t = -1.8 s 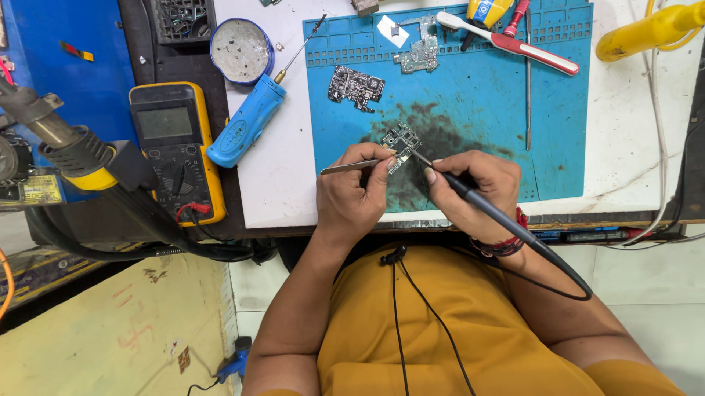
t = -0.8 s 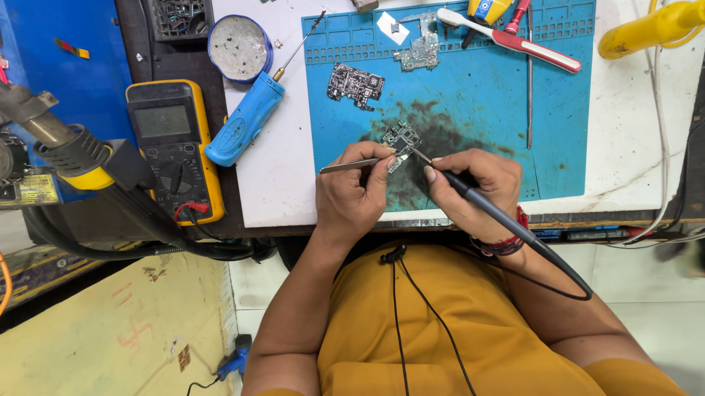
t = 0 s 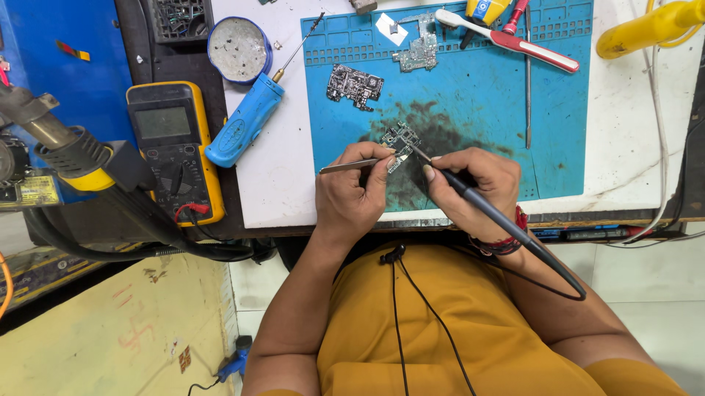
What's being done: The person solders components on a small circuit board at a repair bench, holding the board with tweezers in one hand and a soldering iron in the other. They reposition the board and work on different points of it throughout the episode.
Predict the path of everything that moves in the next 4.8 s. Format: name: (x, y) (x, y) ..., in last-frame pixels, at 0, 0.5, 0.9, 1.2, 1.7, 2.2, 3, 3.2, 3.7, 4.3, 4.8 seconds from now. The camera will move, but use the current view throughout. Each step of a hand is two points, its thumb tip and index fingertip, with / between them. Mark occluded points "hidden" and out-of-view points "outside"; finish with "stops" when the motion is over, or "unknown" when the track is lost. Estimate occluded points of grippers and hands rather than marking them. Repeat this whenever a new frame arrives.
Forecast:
metal tweezers: (358, 165) (359, 164) (359, 164) (355, 166) (358, 167) (358, 167) (355, 167) (347, 169) (341, 169) (331, 168) (347, 149)
dark grey corded soldering iron: (473, 196) (473, 196) (473, 196) (478, 186) (478, 192) (478, 192) (477, 191) (455, 196) (444, 193) (457, 187) (483, 180)
left hand: (391, 158)/(384, 152) (391, 157)/(385, 153) (391, 157)/(385, 153) (390, 157)/(383, 151) (393, 158)/(384, 153) (392, 158)/(384, 153) (391, 159)/(384, 153) (385, 158)/(375, 153) (378, 163)/(369, 158) (369, 160)/(360, 151) (380, 139)/(373, 135)
right hand: (430, 169)/(436, 163) (431, 170)/(437, 163) (434, 166)/(444, 159) (437, 160)/(448, 149) (436, 165)/(443, 158) (437, 166)/(442, 160) (439, 162)/(442, 154) (425, 162)/(428, 147) (422, 164)/(414, 140) (427, 164)/(438, 129) (442, 159)/(446, 151)

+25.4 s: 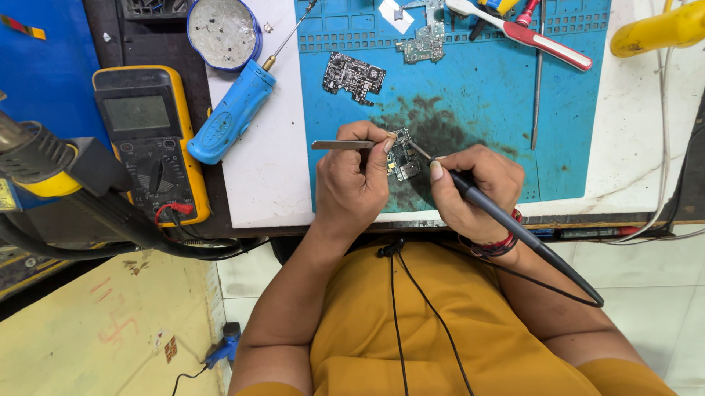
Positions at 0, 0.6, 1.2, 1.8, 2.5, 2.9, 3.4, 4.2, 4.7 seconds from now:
metal tweezers: (352, 145) (353, 144) (354, 145) (353, 144) (353, 144) (353, 144) (353, 143) (310, 145) (315, 146)
dark grey corded soldering iron: (476, 196) (474, 196) (473, 196) (475, 197) (473, 198) (474, 198) (475, 199) (433, 188) (435, 182)
left hand: (387, 140)/(381, 136) (388, 139)/(381, 135) (387, 139)/(380, 135) (388, 138)/(382, 136) (388, 139)/(382, 135) (388, 139)/(382, 135) (387, 138)/(381, 134) (341, 136)/(330, 129) (347, 137)/(336, 129)
right hand: (438, 163)/(445, 164) (435, 164)/(444, 164) (434, 166)/(443, 165) (436, 167)/(445, 168) (435, 166)/(444, 167) (436, 166)/(445, 167) (436, 166)/(447, 168) (398, 177)/(414, 121) (395, 170)/(426, 118)

